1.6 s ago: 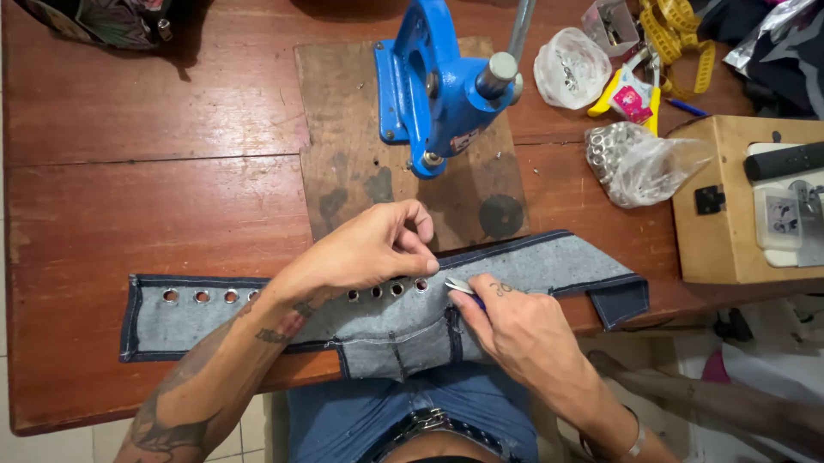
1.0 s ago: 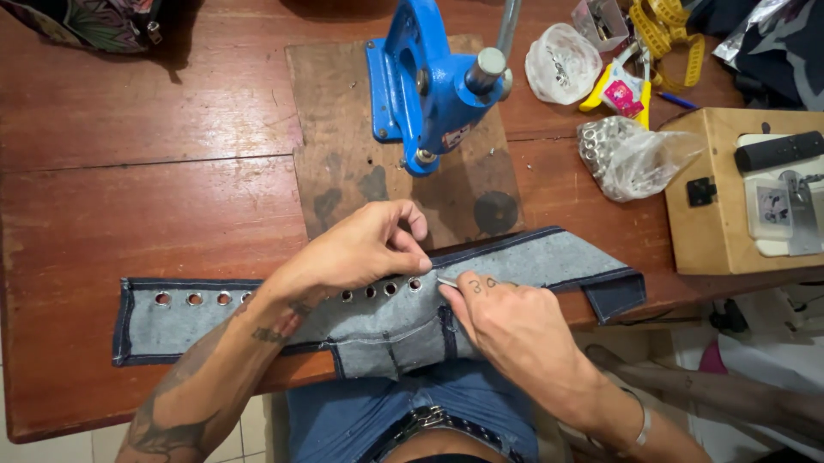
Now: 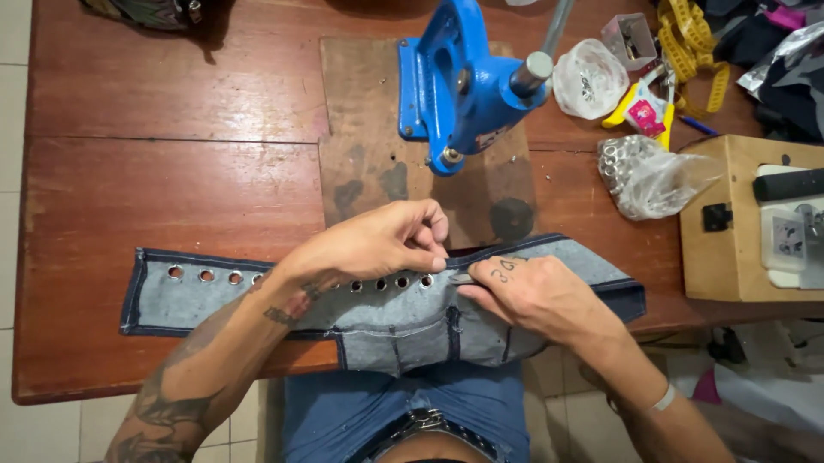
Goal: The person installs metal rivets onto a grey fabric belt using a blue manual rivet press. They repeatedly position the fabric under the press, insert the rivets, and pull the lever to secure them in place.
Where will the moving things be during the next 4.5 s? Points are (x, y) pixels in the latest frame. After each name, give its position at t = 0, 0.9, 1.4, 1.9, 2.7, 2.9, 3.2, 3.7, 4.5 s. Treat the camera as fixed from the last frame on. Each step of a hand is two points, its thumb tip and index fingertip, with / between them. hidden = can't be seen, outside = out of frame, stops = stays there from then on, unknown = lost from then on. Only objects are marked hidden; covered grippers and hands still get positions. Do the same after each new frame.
purple-handled thread snips: (469, 278) (462, 279) (501, 296) (471, 300) (467, 291) (466, 290) (494, 299) (476, 299) (475, 296)
left hand: (444, 266)/(444, 247) (449, 268)/(446, 244) (445, 262)/(442, 240) (446, 258)/(430, 232) (448, 259)/(422, 229) stops
right hand: (466, 289)/(473, 278) (463, 287)/(466, 281) (478, 301)/(489, 283) (451, 291)/(468, 290) (450, 281)/(466, 290) (449, 281)/(466, 295) (475, 292)/(488, 290) (456, 296)/(476, 300) (460, 297)/(473, 308)

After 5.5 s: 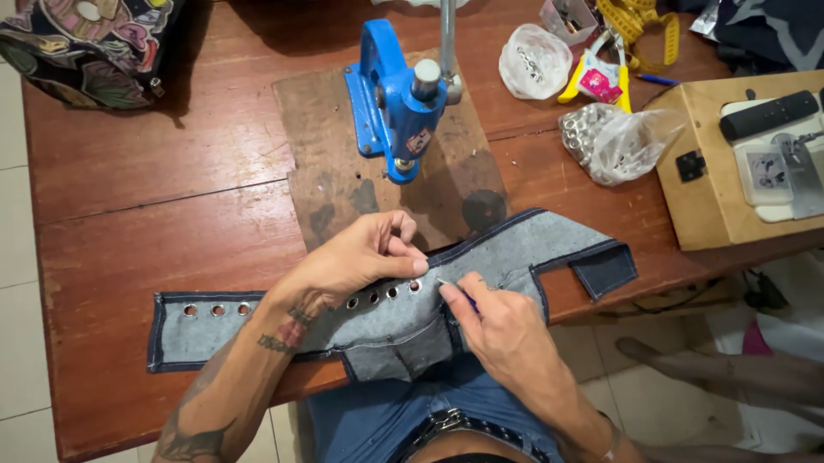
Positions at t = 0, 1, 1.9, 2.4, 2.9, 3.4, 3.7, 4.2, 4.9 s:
purple-handled thread snips: (466, 297) (452, 273) (465, 265) (462, 308) (453, 306) (456, 303) (454, 294) (476, 281) (458, 273)
left hand: (428, 266)/(398, 244) (432, 273)/(420, 247) (432, 271)/(418, 245) (427, 269)/(401, 245) (429, 270)/(397, 246) (431, 270)/(400, 248) (432, 271)/(401, 245) (429, 267)/(411, 242) (434, 273)/(417, 246)
right hand: (447, 297)/(467, 306) (456, 276)/(467, 260) (463, 282)/(470, 260) (443, 307)/(455, 307) (435, 304)/(455, 311) (442, 299)/(452, 309) (445, 293)/(454, 308) (469, 290)/(484, 274) (461, 283)/(479, 270)

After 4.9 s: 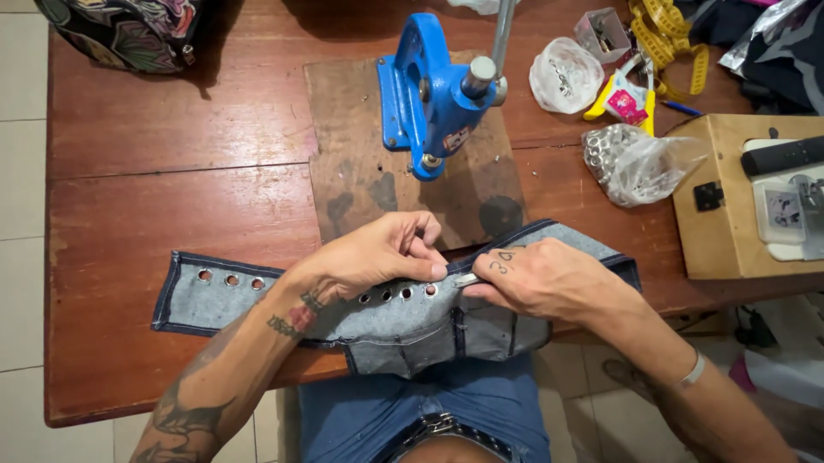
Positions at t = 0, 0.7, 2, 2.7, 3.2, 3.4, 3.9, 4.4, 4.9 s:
purple-handled thread snips: (469, 279) (467, 286) (467, 289) (585, 182) (577, 185) stops
silver eyelet rivet: hidden hidden hidden hidden hidden hidden (660, 171) (442, 165) (434, 167)
left hand: (444, 275)/(430, 247) (444, 278)/(432, 250) (448, 283)/(434, 253) (450, 277)/(437, 247) (411, 300)/(397, 279) (434, 304)/(427, 282) (438, 306)/(436, 294) stops
right hand: (472, 289)/(490, 278) (466, 293)/(476, 279) (471, 299)/(489, 289) (572, 188)/(587, 175) (695, 181)/(685, 156) (633, 177)/(637, 173) (658, 172)/(667, 164) (443, 165)/(452, 157) (438, 171)/(456, 151)

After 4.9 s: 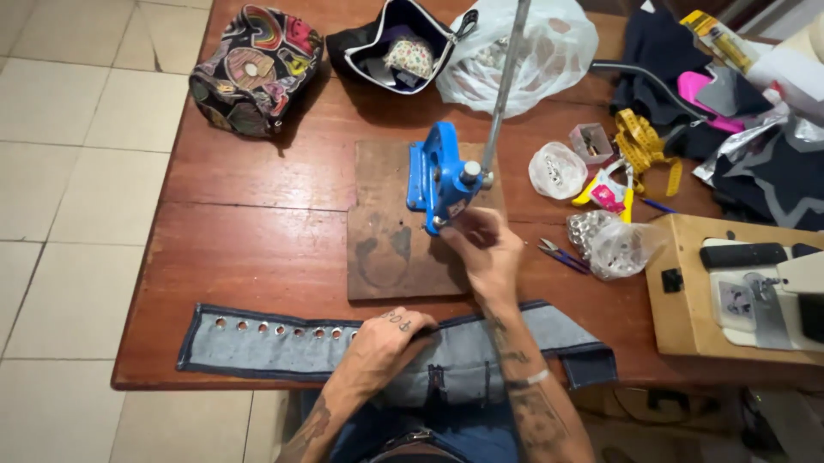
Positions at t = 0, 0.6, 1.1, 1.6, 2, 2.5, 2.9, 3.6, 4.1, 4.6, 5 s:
grey denim belt with eyelets: (434, 354) (433, 322) (427, 278) (425, 282) (427, 285) (434, 280) stops
left hand: (434, 341)/(432, 328) (409, 287)/(405, 274) (420, 217)/(413, 222) (416, 221)/(408, 223) (417, 222)/(411, 212) (441, 224)/(441, 208) (437, 228)/(435, 206) stops
right hand: (443, 228)/(459, 215) (449, 262)/(447, 271) (436, 204)/(437, 211) (436, 210)/(436, 210) (437, 213)/(440, 213) (434, 207)/(433, 196) (443, 221)/(447, 192) (444, 215)/(440, 202) (490, 201)/(488, 183) (554, 171)/(553, 164) (543, 196)/(549, 179)

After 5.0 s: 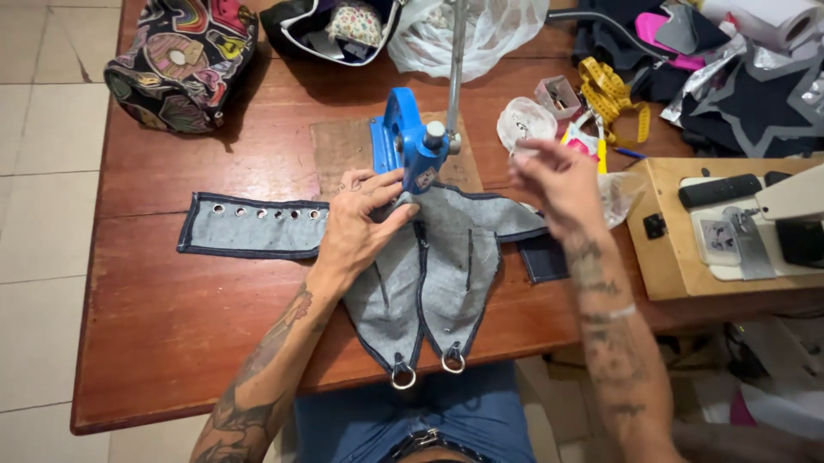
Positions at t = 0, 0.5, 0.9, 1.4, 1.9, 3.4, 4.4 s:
grey denim belt with eyelets: (420, 260) (418, 261) (414, 261) (410, 261) (413, 260) (416, 251) (403, 239)
lever of the blue rivet press: (458, 41) (458, 41) (458, 41) (458, 41) (458, 41) hidden (526, 256)
thin silver rivet washer: (515, 167) (472, 214) (418, 198) hidden hidden hidden hidden
right hand: (521, 157)/(525, 139) (462, 224)/(473, 195) (417, 198)/(420, 194) (408, 206)/(419, 194) (407, 203)/(417, 189) (407, 196)/(427, 197) (432, 149)/(441, 69)

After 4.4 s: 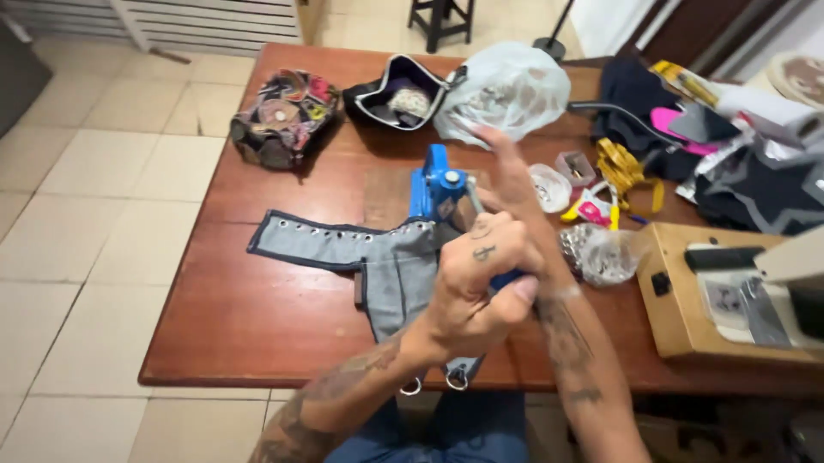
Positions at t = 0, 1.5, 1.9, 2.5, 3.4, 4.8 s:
grey denim belt with eyelets: (409, 268) (409, 268) (409, 268) (443, 262) (443, 326) (443, 340)
lever of the blue rivet press: (482, 216) hidden (491, 222) (479, 124) stops
right hand: (457, 190)/(469, 130) (418, 160)/(435, 163) (435, 166)/(445, 146) (451, 211)/(449, 213) (455, 280)/(455, 267) (452, 312)/(459, 322)

